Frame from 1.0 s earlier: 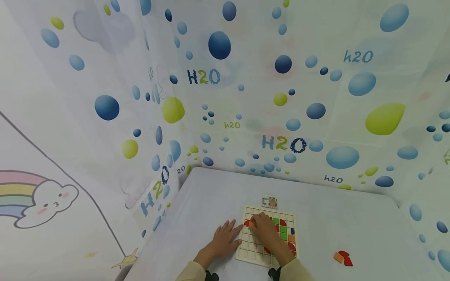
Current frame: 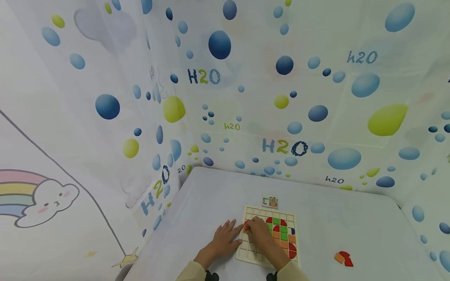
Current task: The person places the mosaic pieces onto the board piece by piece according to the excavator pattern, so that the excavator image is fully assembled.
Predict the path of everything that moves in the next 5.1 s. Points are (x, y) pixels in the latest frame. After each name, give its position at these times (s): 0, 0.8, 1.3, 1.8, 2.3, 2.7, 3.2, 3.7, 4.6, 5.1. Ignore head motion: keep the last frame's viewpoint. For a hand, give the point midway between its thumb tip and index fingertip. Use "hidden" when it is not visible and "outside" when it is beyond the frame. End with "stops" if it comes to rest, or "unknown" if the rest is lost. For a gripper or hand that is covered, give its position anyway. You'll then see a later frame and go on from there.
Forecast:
orange square tile: (340, 258) (340, 258) (338, 257) (332, 255) (331, 251) (330, 249) (314, 233) (280, 226) (246, 234) (246, 235)
right hand: (241, 230) (289, 230) (331, 257) (325, 256) (327, 252) (326, 251) (310, 234) (274, 225) (239, 238) (239, 238)

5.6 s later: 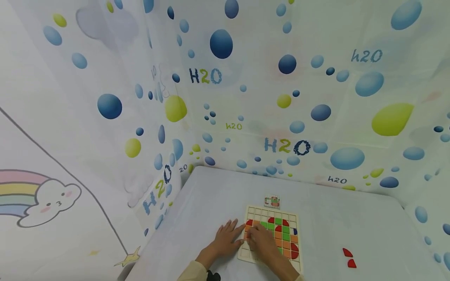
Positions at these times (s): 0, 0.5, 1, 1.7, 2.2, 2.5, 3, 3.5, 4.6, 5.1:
red quarter-circle tile: (347, 253) (347, 253) hidden hidden (336, 250) (336, 249) (335, 249) (322, 238) (249, 242) (246, 243)
right hand: (243, 239) (304, 229) (336, 250) (329, 249) (331, 252) (330, 251) (331, 254) (316, 243) (243, 246) (240, 246)

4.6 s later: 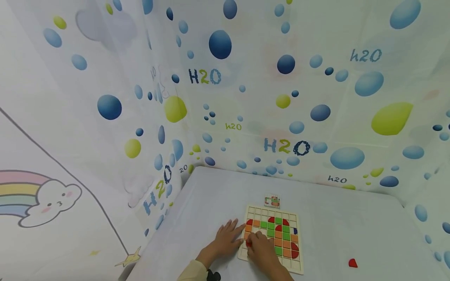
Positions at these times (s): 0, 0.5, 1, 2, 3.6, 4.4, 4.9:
red quarter-circle tile: (353, 263) (353, 263) (353, 263) (353, 263) (341, 265) (337, 261) (333, 254)
right hand: (242, 245) (239, 246) (239, 246) (263, 240) (336, 267) (330, 263) (324, 255)

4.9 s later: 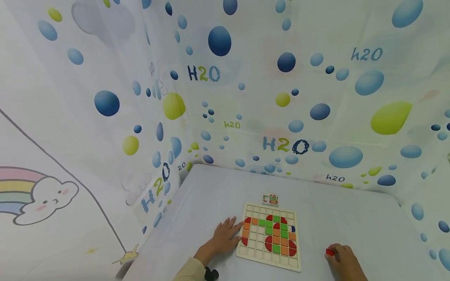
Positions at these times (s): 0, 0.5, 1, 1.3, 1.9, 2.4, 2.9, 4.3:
red quarter-circle tile: (330, 252) (312, 238) (274, 232) (256, 236) (253, 242) (253, 242) (252, 242) hidden
right hand: (321, 254) (303, 240) (266, 234) (249, 239) (244, 245) stops

